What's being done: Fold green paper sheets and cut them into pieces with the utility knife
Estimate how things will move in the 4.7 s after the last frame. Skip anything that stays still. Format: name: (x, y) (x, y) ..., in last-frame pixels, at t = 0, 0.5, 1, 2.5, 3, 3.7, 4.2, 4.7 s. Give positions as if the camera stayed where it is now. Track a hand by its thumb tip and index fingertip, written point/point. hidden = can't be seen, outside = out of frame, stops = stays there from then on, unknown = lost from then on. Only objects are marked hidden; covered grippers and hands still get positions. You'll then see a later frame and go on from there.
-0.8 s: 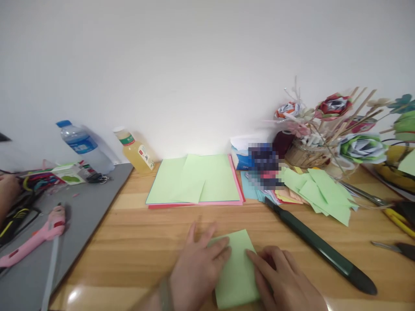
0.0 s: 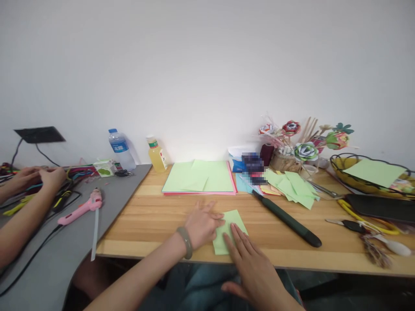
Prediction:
light green paper sheet: (228, 232) (227, 231) (229, 232) (233, 235) (200, 238) (215, 223) (219, 220) (221, 222)
dark green utility knife: (286, 218) (286, 218) (286, 218) (286, 218) (281, 215) (278, 263) (274, 275) (275, 271)
left hand: (216, 230)/(227, 225) (243, 277)/(241, 247) (220, 276)/(226, 254) (206, 265)/(217, 258) (209, 256)/(206, 232) (222, 245)/(218, 219) (228, 237)/(220, 220) (230, 234)/(222, 219)
right hand: (224, 286)/(224, 235) (235, 274)/(231, 245) (264, 269)/(241, 248) (274, 281)/(255, 261) (282, 220)/(283, 208) (296, 280)/(274, 249) (290, 294)/(265, 265) (283, 282)/(263, 255)

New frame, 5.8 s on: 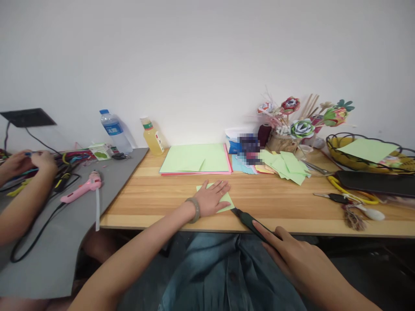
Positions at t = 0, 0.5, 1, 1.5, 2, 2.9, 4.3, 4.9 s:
dark green utility knife: (266, 236) (265, 233) (261, 226) (255, 216) (251, 203) (269, 225) (258, 216) (269, 198)
right hand: (268, 242)/(254, 221) (266, 237)/(253, 217) (260, 231)/(250, 212) (256, 221)/(245, 204) (249, 207)/(242, 193) (276, 235)/(262, 214) (255, 217)/(245, 201) (268, 203)/(263, 189)

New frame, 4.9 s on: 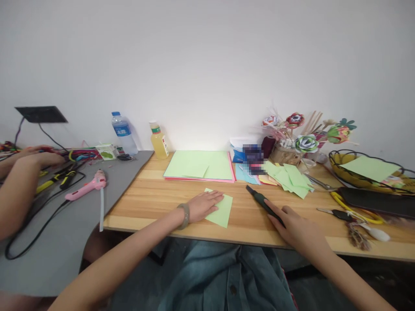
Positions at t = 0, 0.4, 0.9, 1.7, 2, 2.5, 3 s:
light green paper sheet: (217, 207) (217, 209) (219, 209) (294, 175) stops
light green paper sheet: (199, 163) (199, 163) (199, 163) (199, 164) (202, 165) (232, 215) (228, 212)
left hand: (217, 208)/(226, 198) (218, 210)/(224, 193) (225, 205)/(225, 195) (195, 178)/(199, 170) (197, 179)/(202, 179) (221, 254)/(223, 227) (212, 218)/(211, 210)
right hand: (271, 215)/(266, 200) (270, 206)/(265, 194) (236, 210)/(236, 193) (308, 173)/(312, 169) (270, 191)/(273, 178) (242, 237)/(226, 235) (239, 213)/(243, 198)

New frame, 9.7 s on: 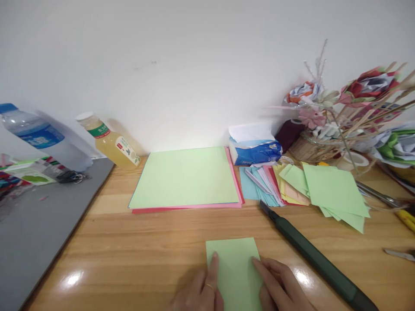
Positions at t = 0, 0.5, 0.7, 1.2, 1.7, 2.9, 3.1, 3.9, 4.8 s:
light green paper sheet: hidden (235, 276) (235, 275) (238, 277) (248, 281) (245, 286) (246, 289) outside (217, 269)
dark green utility knife: (315, 258) (315, 258) (315, 258) (315, 258) (315, 258) (315, 258) (315, 258) (316, 253) outside

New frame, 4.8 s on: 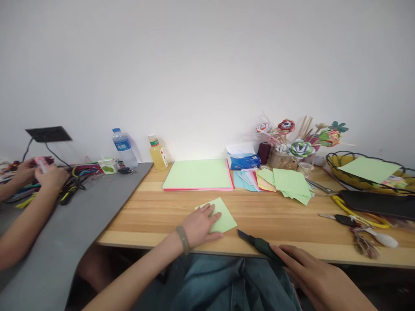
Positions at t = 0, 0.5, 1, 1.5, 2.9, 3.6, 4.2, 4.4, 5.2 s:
light green paper sheet: (216, 217) (216, 218) (216, 219) (216, 219) (216, 219) (216, 219) (216, 219) (216, 219) (222, 228)
dark green utility knife: (276, 256) (271, 250) (268, 248) (268, 246) (255, 228) (252, 222) (246, 212) (245, 205) (251, 206)
left hand: (223, 238)/(221, 214) (223, 219)/(224, 211) (228, 226)/(232, 207) (229, 225)/(232, 207) (229, 225)/(220, 200) unknown
right hand: (294, 266)/(269, 246) (286, 259)/(262, 242) (289, 260)/(260, 239) (292, 260)/(261, 238) (264, 235)/(247, 219) (257, 226)/(242, 212) (249, 217)/(237, 205) (249, 210)/(237, 198) (242, 237)/(230, 234)

